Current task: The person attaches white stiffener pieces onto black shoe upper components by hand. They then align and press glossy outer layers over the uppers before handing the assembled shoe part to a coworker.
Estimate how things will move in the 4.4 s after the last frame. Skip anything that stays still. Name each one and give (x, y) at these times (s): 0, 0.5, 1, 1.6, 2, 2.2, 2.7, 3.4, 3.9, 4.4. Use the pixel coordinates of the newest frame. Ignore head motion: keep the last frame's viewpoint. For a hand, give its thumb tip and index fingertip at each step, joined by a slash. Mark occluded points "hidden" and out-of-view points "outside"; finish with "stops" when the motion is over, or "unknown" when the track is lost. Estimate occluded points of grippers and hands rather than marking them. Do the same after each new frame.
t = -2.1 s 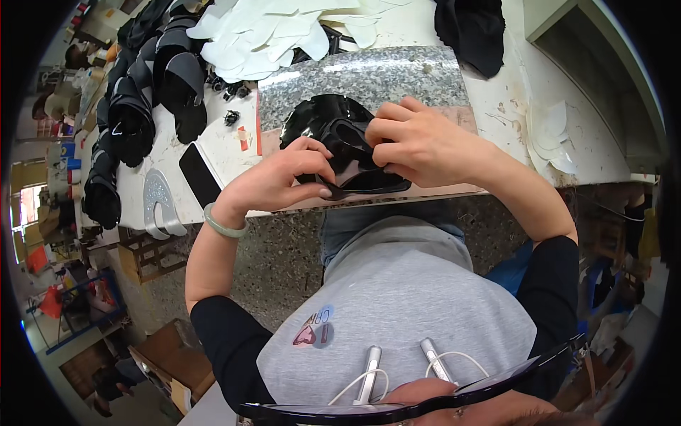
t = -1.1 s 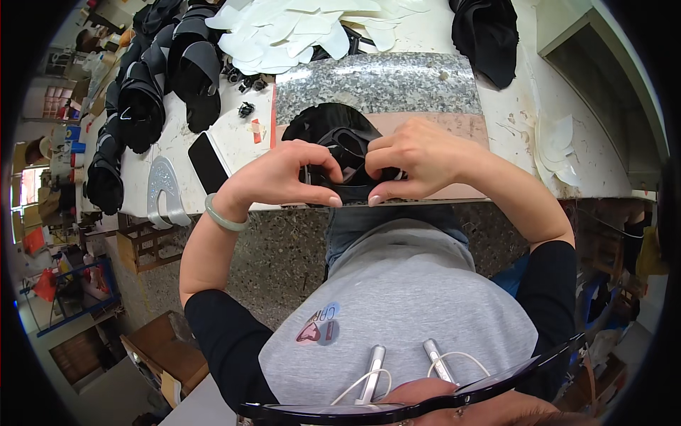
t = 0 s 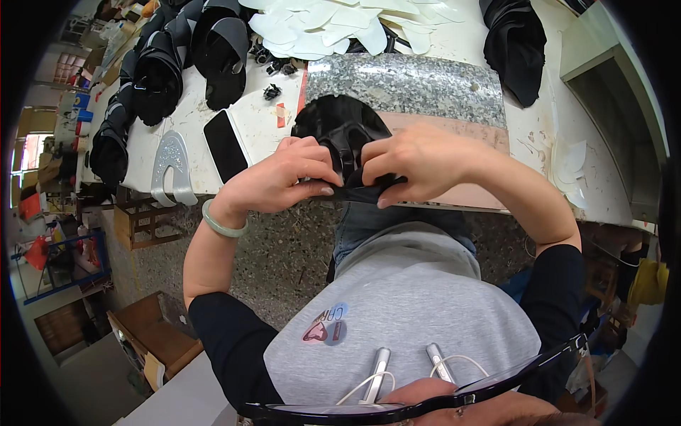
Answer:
glossy black shoe upper: (346, 146) (375, 143) (361, 160) (360, 140) (366, 139) (360, 139) (366, 137) (420, 141) (399, 161) (381, 151)
left hand: (326, 192)/(336, 179) (381, 176)/(384, 146) (367, 175)/(380, 132) (375, 163)/(372, 125) (351, 171)/(360, 120) (336, 147)/(345, 127) (355, 151)/(356, 130) (392, 221)/(387, 186) (370, 238)/(377, 222) (371, 253)/(368, 239)
right hand: (388, 204)/(379, 181) (444, 168)/(437, 154) (404, 217)/(398, 160) (405, 183)/(409, 151) (404, 171)/(413, 159) (407, 175)/(416, 167) (409, 171)/(417, 167) (437, 225)/(448, 215) (430, 235)/(439, 215) (403, 244)/(415, 226)

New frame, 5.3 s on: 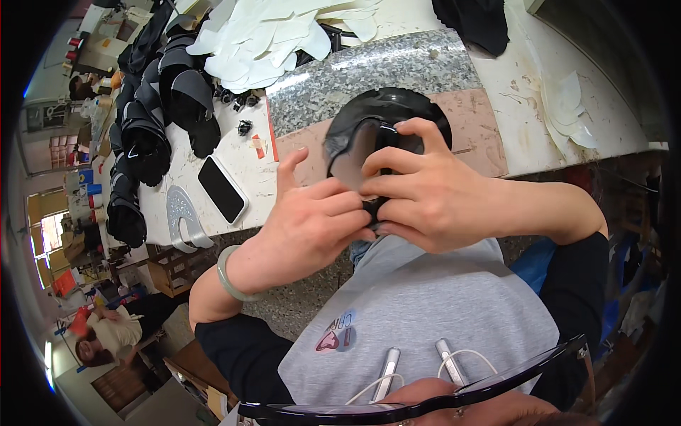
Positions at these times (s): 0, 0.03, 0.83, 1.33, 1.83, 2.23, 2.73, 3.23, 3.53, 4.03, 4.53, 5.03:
glossy black shoe upper: (383, 141) (383, 138) (351, 159) (366, 160) (417, 189) (414, 144) (402, 144) (402, 147) (405, 146) (415, 161) (412, 157) (416, 154)
left hand: (359, 239)/(361, 221) (355, 236)/(357, 220) (319, 214)/(316, 206) (335, 199)/(340, 187) (382, 176)/(377, 170) (365, 87)/(362, 98) (341, 106)/(353, 93) (362, 100)/(353, 99) (343, 122)/(358, 105) (361, 134)/(368, 111) (359, 133)/(367, 116) (364, 131)/(372, 117)
right hand: (392, 234)/(395, 216) (399, 232)/(400, 211) (380, 189)/(366, 156) (373, 186)/(382, 167) (401, 166)/(409, 156) (434, 108)/(423, 77) (391, 111)/(388, 90) (386, 124)/(388, 111) (385, 123)/(378, 111) (390, 136)/(397, 128) (396, 134)/(381, 115) (396, 133)/(391, 124)

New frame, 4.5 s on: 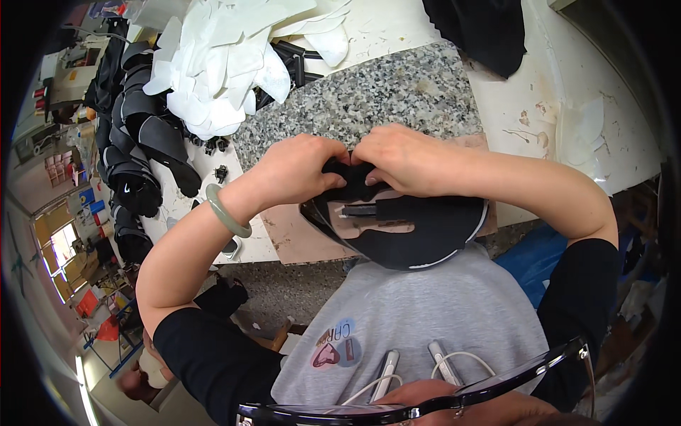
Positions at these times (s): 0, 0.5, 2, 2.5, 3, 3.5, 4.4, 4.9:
left hand: (333, 186)/(342, 161) (337, 191)/(347, 167) (334, 169)/(336, 143) (329, 173)/(331, 148) (358, 180)/(355, 156) (350, 159)/(351, 145) (343, 181)/(327, 166) (340, 175)/(319, 179)
right hand: (373, 187)/(357, 164) (372, 190)/(370, 170) (396, 228)/(364, 196) (405, 232)/(366, 182) (380, 178)/(373, 157) (385, 198)/(385, 189) (378, 171)/(372, 154) (398, 238)/(357, 205)

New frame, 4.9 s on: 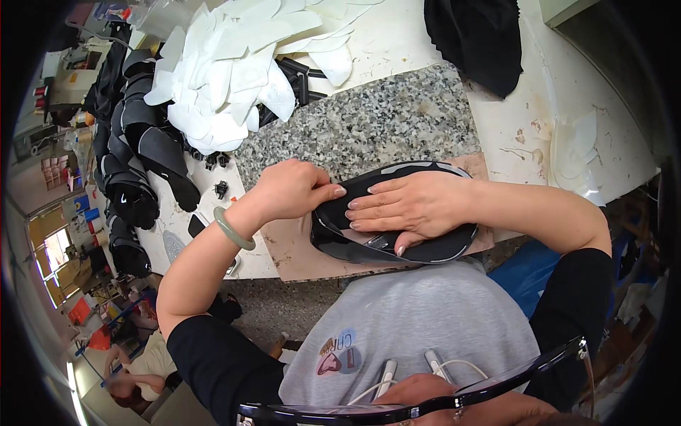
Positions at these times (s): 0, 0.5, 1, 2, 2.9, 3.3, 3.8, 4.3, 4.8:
glossy black shoe upper: (392, 218) (392, 218) (391, 212) (414, 228) (383, 244) (408, 260) (384, 282) (392, 204) (423, 179)
left hand: (341, 193)/(320, 197) (364, 186)/(348, 160) (366, 191)/(343, 178) (343, 238)/(348, 224) (375, 289)/(378, 267) (403, 328)/(403, 307) (380, 344)/(383, 327) (378, 255)/(364, 224) (419, 242)/(411, 235)
right hand: (399, 255)/(358, 224) (393, 207)/(380, 141) (413, 225)/(402, 177) (397, 276)/(389, 253) (427, 295)/(409, 282) (440, 319)/(438, 293) (422, 345)/(418, 307) (407, 275)/(390, 241) (454, 232)/(446, 210)

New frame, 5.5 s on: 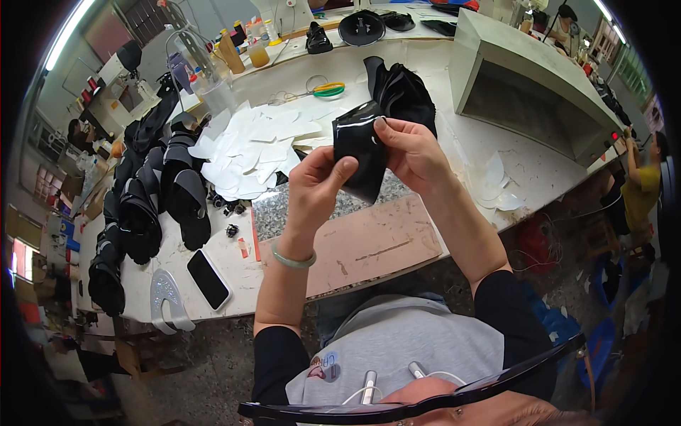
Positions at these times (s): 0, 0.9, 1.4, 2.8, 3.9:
glossy black shoe upper: (360, 149) (349, 164) (361, 167) (379, 226) (356, 167)
left hand: (355, 158)/(354, 152) (349, 196)/(349, 192) (353, 179)/(350, 172) (373, 243)/(378, 241) (348, 160)/(347, 160)
right hand: (382, 121)/(363, 128) (361, 195)/(353, 176) (381, 167)/(365, 154) (396, 280)/(392, 270) (360, 141)/(353, 140)

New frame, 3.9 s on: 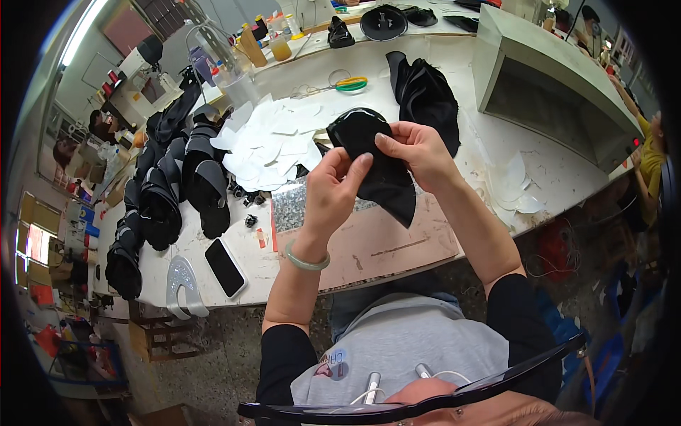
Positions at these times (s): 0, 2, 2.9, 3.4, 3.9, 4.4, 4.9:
glossy black shoe upper: (375, 162) (387, 252) (394, 230) (370, 199) (396, 179) (385, 204) (387, 199)
left hand: (367, 155)/(366, 155) (371, 272)/(367, 257) (342, 236)/(387, 209) (368, 232)/(372, 216) (376, 179)/(382, 193) (388, 243)/(391, 236) (361, 256)/(369, 242)
right hand: (379, 137)/(373, 135) (408, 263)/(405, 245) (410, 262)/(412, 241) (401, 226)/(397, 217) (416, 174)/(409, 172) (405, 256)/(401, 247) (433, 303)/(426, 291)

